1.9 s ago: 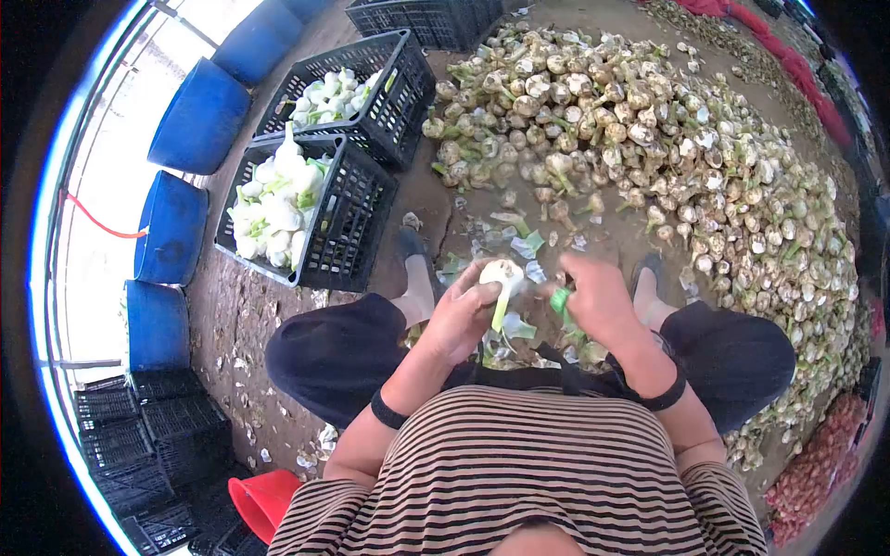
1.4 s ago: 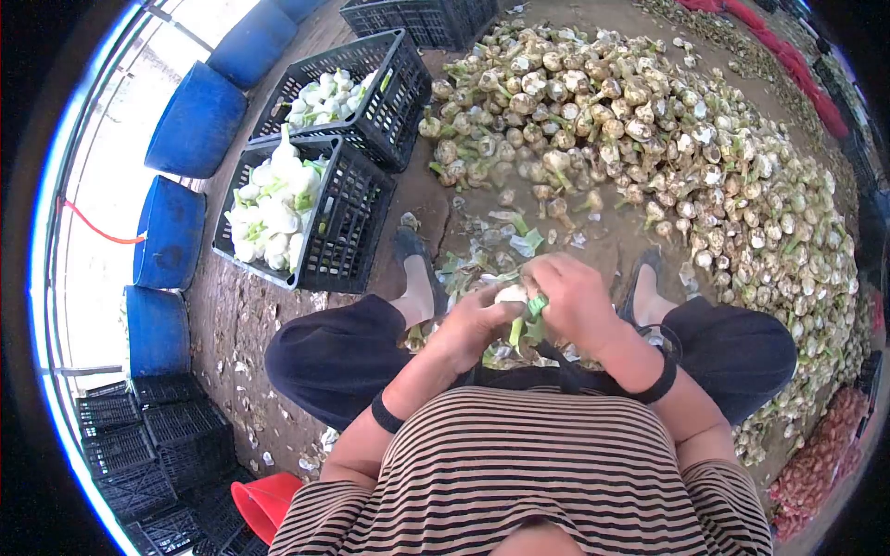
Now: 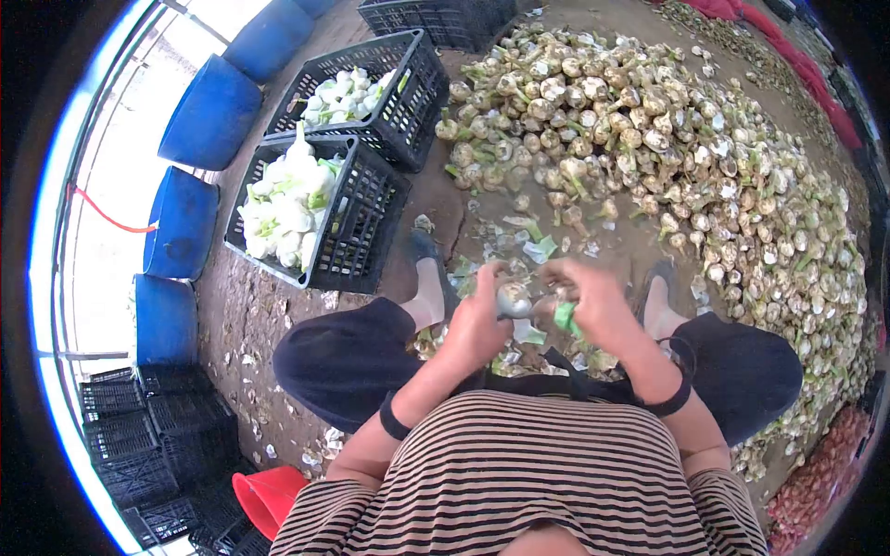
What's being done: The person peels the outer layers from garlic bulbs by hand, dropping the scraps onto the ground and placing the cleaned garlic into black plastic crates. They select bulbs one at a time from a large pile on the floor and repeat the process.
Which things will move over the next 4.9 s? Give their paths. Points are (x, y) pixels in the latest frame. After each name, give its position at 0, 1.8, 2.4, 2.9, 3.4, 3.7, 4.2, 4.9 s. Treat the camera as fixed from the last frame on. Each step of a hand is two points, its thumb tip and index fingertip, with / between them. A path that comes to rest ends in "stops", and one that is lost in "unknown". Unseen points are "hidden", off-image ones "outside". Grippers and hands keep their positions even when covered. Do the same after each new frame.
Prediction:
garlic bulb with green stem: (513, 297) (327, 64) hidden hidden hidden hidden hidden hidden
garlic bulb with short stem: hidden hidden hidden hidden hidden (491, 286) (518, 260) (526, 264)
left hand: (508, 319)/(499, 266) (335, 119)/(353, 115) (492, 244)/(497, 242) (472, 248)/(473, 240) (466, 234)/(466, 226) (479, 259)/(474, 242) (526, 285)/(515, 236) (512, 256)/(528, 247)
right hand: (550, 299)/(551, 286) (564, 300)/(559, 293) (560, 241)/(564, 239) (570, 269)/(564, 258) (517, 274)/(517, 267) (516, 300)/(511, 299) (538, 263)/(542, 254) (553, 272)/(557, 252)

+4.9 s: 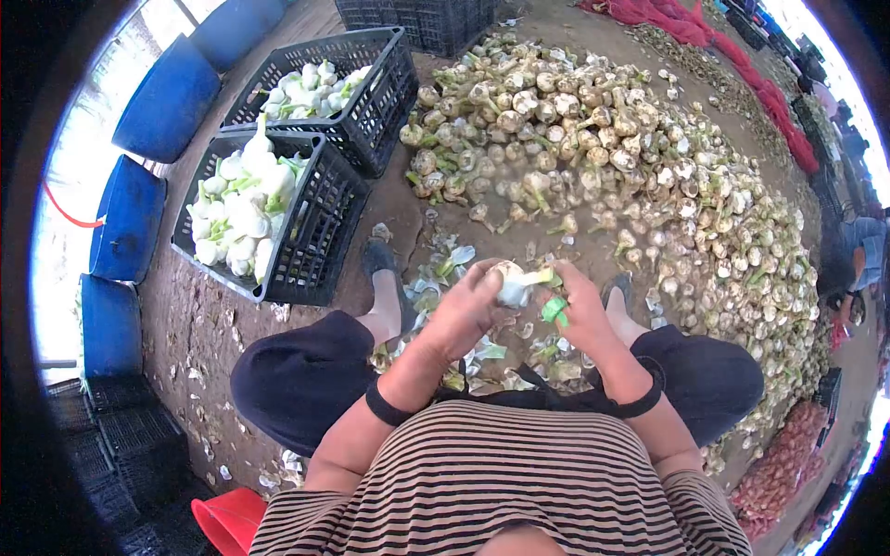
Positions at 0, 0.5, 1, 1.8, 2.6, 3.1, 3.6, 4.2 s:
garlic bulb with short stem: (510, 284) (520, 293) (492, 276) (502, 295) (499, 284) (360, 171) hidden hidden
garlic bulb with bright green stem: (569, 224) (569, 224) (569, 224) (569, 224) (569, 224) (569, 224) (569, 224) (522, 253)
left hand: (497, 275)/(509, 265) (507, 297)/(525, 269) (482, 268)/(489, 254) (513, 309)/(510, 285) (505, 301)/(495, 259) (326, 162)/(350, 157) (359, 195)/(377, 189) (474, 264)/(475, 257)
right hand: (539, 292)/(542, 272) (574, 254)/(566, 249) (535, 296)/(539, 275) (538, 275)/(539, 270) (535, 280)/(530, 269) (521, 334)/(504, 327) (532, 307)/(524, 302) (529, 247)/(525, 238)

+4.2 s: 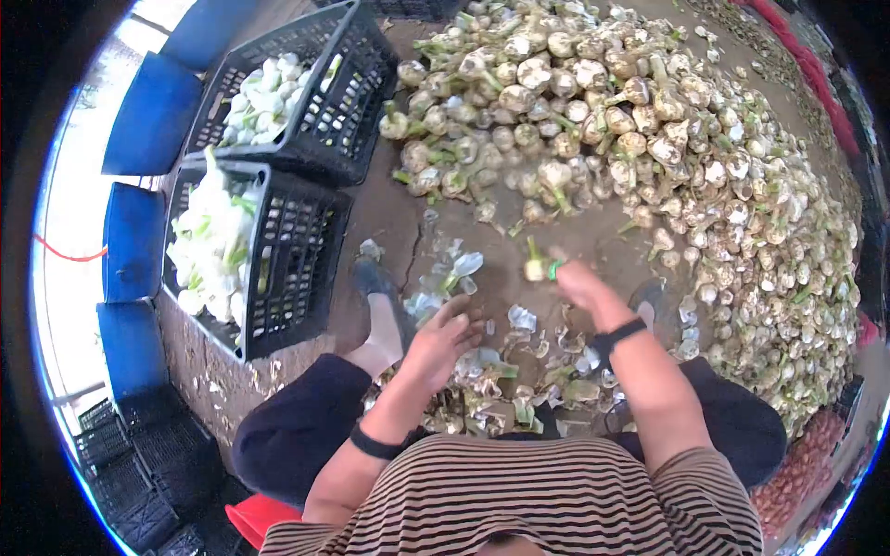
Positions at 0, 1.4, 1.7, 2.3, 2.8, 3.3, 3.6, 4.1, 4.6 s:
garlic bulb with bright green stem: (535, 267) (505, 391) (475, 369) (470, 383) (490, 405) (485, 401) (497, 418) (487, 398) (501, 404)
left hand: (465, 317)/(469, 299) (492, 405)/(509, 352) (463, 390)/(477, 340) (459, 392)/(484, 350) (487, 425)/(505, 385) (474, 386)/(500, 367) (502, 440)/(512, 393) (497, 411)/(486, 358) (494, 432)/(500, 362)
right hand: (543, 265)/(539, 251) (555, 359)/(557, 339) (552, 372)/(557, 328) (523, 389)/(524, 374) (539, 371)/(534, 362) (519, 406)/(517, 396) (551, 376)/(543, 368) (520, 421)/(513, 409) (572, 368)/(567, 338)

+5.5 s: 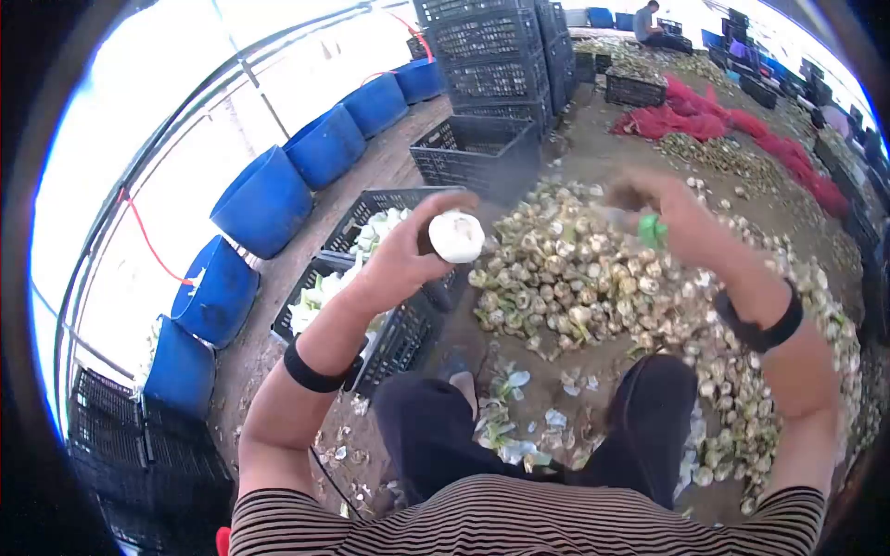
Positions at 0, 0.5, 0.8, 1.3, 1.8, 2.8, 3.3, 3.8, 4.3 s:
garlic bulb with bright green stem: (456, 236) (461, 299) (387, 231) hidden hidden hidden hidden hidden hidden
left hand: (468, 268)/(472, 205) (454, 288)/(460, 290) (377, 227)/(390, 230) (493, 256)/(502, 259) (532, 302)/(534, 303) (511, 306)/(513, 307) (529, 280)/(522, 266) (547, 285)/(534, 259) (534, 267)/(540, 270)
right hand: (613, 224)/(611, 217) (616, 269)/(616, 270) (659, 158)/(662, 162) (691, 222)/(692, 219) (585, 312)/(586, 310) (543, 329)/(538, 320) (542, 274)/(540, 271) (552, 273)/(550, 270) (556, 279)/(555, 269)

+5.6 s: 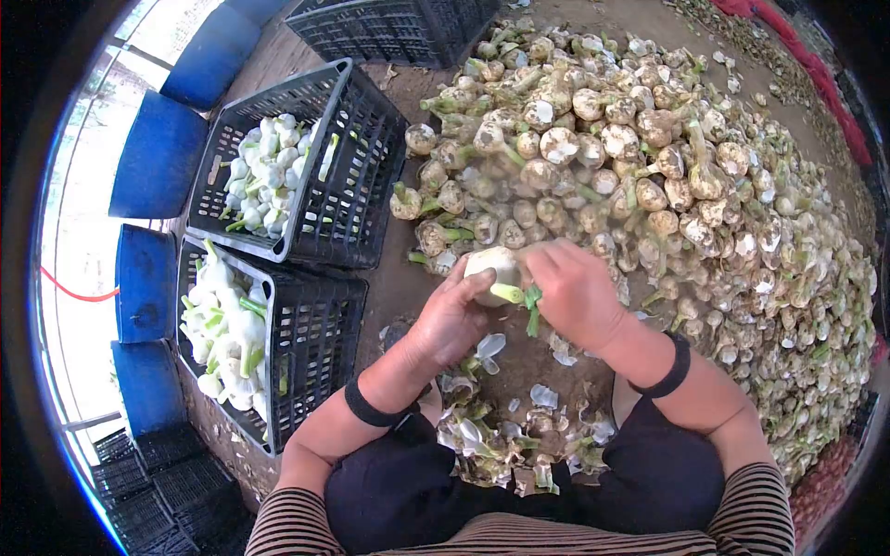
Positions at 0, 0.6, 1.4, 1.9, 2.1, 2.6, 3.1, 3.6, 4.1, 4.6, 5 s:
large garlic bulb with long stem: (492, 274) (503, 284) (506, 298) (502, 289) (503, 288) (507, 306) (226, 261) hidden hidden hidden hidden
small garlic bulb with green stem: hidden hidden hidden hidden hidden hidden hidden hidden (498, 279) (495, 268) (495, 259)
left hand: (490, 270)/(500, 253) (505, 288)/(501, 263) (506, 333)/(499, 256) (527, 321)/(497, 264) (531, 330)/(502, 251) (503, 337)/(498, 260) (209, 280)/(229, 247) (415, 247)/(435, 229) (489, 288)/(500, 269) (506, 291)/(485, 247) (500, 279)/(491, 241)
right hand: (543, 272)/(535, 264) (552, 278)/(554, 257) (546, 269)/(548, 254) (527, 286)/(534, 273) (558, 238)/(553, 229) (529, 302)/(521, 285) (557, 426)/(523, 420) (564, 312)/(551, 296) (510, 294)/(513, 255) (517, 265)/(511, 250) (527, 261)/(523, 237)

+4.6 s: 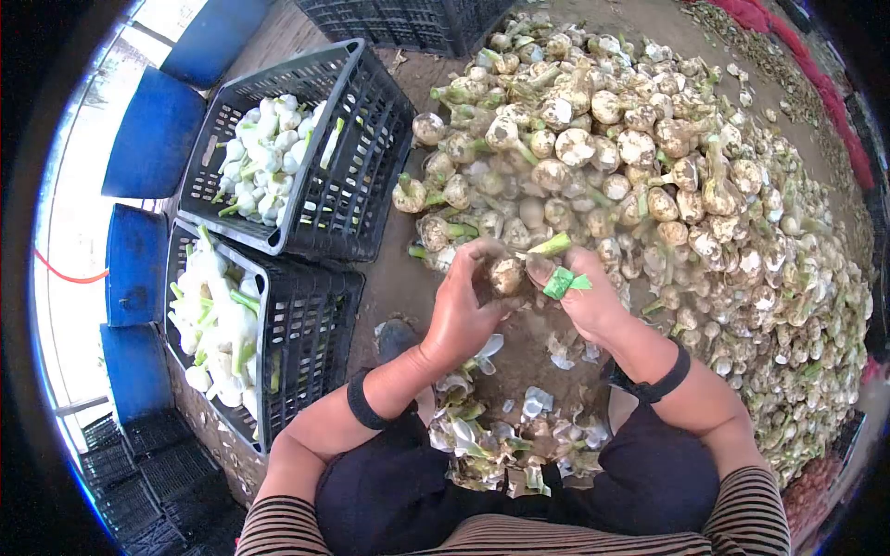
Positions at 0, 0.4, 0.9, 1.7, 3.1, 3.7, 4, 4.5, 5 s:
garlic bulb with pale stem: hidden hidden hidden hidden hidden (488, 254) (522, 268) (523, 271) (528, 277)
left hand: (517, 298)/(499, 251) (514, 287)/(504, 244) (506, 263)/(524, 251) (504, 275)/(532, 278) (472, 249)/(485, 241) (500, 266)/(494, 238) (543, 299)/(518, 245) (499, 255)/(523, 255) (514, 293)/(531, 251)
right hand: (531, 271)/(525, 255) (543, 269)/(539, 243) (537, 295)/(527, 279) (539, 299)/(548, 277) (520, 326)/(501, 322) (533, 258)/(537, 220) (541, 273)/(540, 251) (555, 276)/(555, 252) (597, 232)/(582, 223)

